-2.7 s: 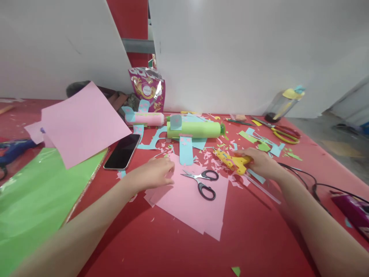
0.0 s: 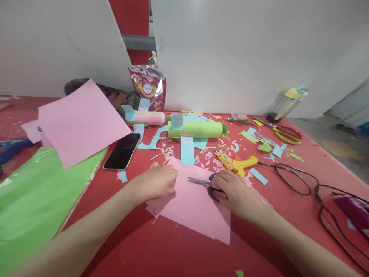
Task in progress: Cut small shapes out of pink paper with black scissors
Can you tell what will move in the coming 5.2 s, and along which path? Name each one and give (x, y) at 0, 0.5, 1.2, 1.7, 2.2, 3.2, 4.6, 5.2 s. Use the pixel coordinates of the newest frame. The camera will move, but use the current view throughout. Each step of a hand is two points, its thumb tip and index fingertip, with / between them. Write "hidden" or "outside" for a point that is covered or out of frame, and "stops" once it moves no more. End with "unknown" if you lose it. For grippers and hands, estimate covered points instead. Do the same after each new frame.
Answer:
black-handled scissors: (209, 185) (212, 178) (213, 177) (212, 180) (219, 193) (216, 192) (212, 196) (211, 197)
small pink paper cutout: hidden hidden hidden (193, 185) (206, 191) (190, 158) (198, 167) (198, 168)
left hand: (174, 188)/(170, 186) (177, 191)/(178, 192) (181, 192)/(180, 197) (186, 193)/(183, 198) (205, 194)/(200, 194) (189, 162)/(185, 162) (194, 171)/(193, 174) (194, 172)/(194, 174)
right hand: (218, 189)/(214, 192) (220, 185)/(220, 187) (216, 180)/(220, 184) (212, 187)/(220, 186) (211, 193)/(223, 187) (213, 196)/(217, 189) (208, 202)/(212, 195) (207, 202)/(211, 195)

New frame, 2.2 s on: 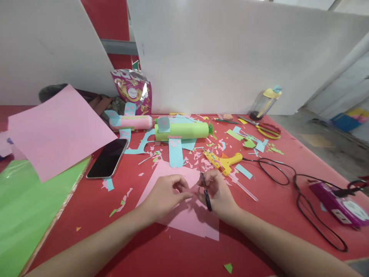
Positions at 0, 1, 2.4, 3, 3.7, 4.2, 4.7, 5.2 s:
black-handled scissors: (205, 190) (201, 189) (196, 194) (195, 195) (195, 195) (203, 182) (200, 186) (196, 176)
small pink paper cutout: (193, 190) (175, 159) (182, 167) (183, 168) (183, 168) (168, 158) hidden hidden
small pink paper sheet: (185, 213) (185, 213) (185, 213) (185, 213) (185, 213) (185, 213) (185, 213) (175, 201)
left hand: (192, 192)/(187, 193) (174, 162)/(171, 163) (178, 171)/(178, 174) (179, 172)/(179, 175) (179, 171)/(179, 174) (163, 159)/(165, 158) (174, 195)/(174, 181) (174, 199)/(170, 186)
right hand: (197, 191)/(208, 184) (197, 194)/(202, 187) (192, 200)/(198, 193) (191, 200)/(196, 193) (191, 200)/(197, 194) (198, 184)/(207, 180) (199, 190)/(203, 184) (197, 181)/(199, 175)

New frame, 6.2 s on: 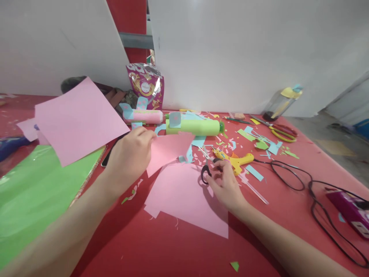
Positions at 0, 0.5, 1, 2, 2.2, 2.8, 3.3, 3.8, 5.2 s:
black-handled scissors: (208, 172) (202, 184) stops
small pink paper sheet: (168, 148) (192, 155) (196, 166) (191, 169) (197, 162) (214, 152) (209, 165) (197, 173) (203, 180)
black smartphone: (108, 157) (108, 157) (119, 150) (129, 149) (126, 150) stops
left hand: (150, 138)/(157, 138) (169, 149)/(171, 149) (145, 145)/(138, 139) (143, 146)/(130, 136) (149, 145)/(139, 135) (192, 165)/(200, 165) (189, 167)/(177, 178) (194, 177)/(198, 184) (197, 184)/(189, 197)
right hand: (208, 174)/(213, 166) (205, 180)/(202, 170) (210, 176)/(208, 177) (207, 177)/(204, 178) (210, 175)/(212, 177) (214, 170)/(216, 171) (217, 176)/(213, 169) (215, 186)/(202, 168) (201, 186)/(204, 174)

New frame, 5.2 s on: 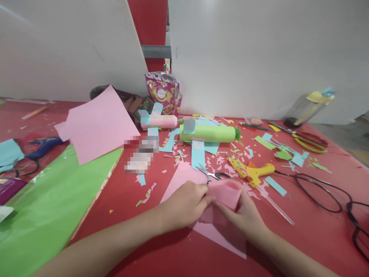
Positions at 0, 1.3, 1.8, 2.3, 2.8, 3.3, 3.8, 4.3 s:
small pink paper sheet: (224, 194) (217, 183) (215, 185) (215, 191) (211, 190) (211, 186) stops
left hand: (213, 195)/(203, 208) (205, 179)/(200, 189) (205, 180)/(200, 189) (205, 187)/(198, 193) (204, 180)/(202, 185) (204, 178)/(202, 181) (204, 178)/(201, 185) (205, 178)/(200, 186)
right hand: (216, 198)/(219, 184) (220, 191)/(221, 187) (221, 192)/(221, 186) (223, 189)/(224, 186) (224, 189)/(219, 184) (223, 190)/(220, 187) (224, 188)/(221, 186) (226, 188)/(222, 187)

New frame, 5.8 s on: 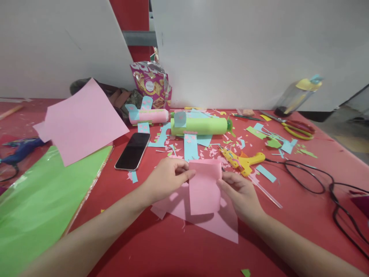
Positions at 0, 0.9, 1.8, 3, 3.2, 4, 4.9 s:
small pink paper sheet: (205, 187) (204, 193) (204, 200) (205, 172) (203, 175) (204, 183) (202, 191)
left hand: (196, 172)/(190, 181) (196, 176)/(184, 187) (196, 181)/(183, 189) (196, 168)/(190, 176) (195, 169)/(185, 179) (196, 173)/(195, 180) (197, 178)/(185, 185)
right hand: (217, 180)/(214, 180) (215, 181)/(215, 181) (218, 177)/(220, 180) (212, 182)/(207, 176) (216, 179)/(210, 179) (216, 179)/(219, 187) (214, 180)/(220, 185)

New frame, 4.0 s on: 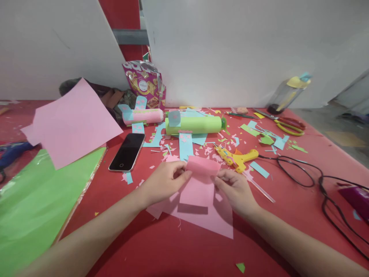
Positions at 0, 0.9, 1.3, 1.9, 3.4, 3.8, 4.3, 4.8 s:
small pink paper sheet: (199, 181) (196, 189) (196, 193) (203, 194) (195, 180) (195, 172) (196, 177) (195, 180)
left hand: (190, 172)/(190, 179) (192, 176)/(180, 183) (191, 175)/(178, 183) (190, 185)/(182, 192) (188, 174)/(191, 181) (181, 164)/(183, 172) (182, 169)/(186, 176) (189, 173)/(189, 182)
right hand: (211, 176)/(214, 184) (209, 177)/(214, 182) (216, 172)/(218, 186) (215, 173)/(215, 181) (203, 174)/(198, 181) (219, 160)/(218, 167) (209, 168)/(207, 176) (200, 173)/(196, 175)

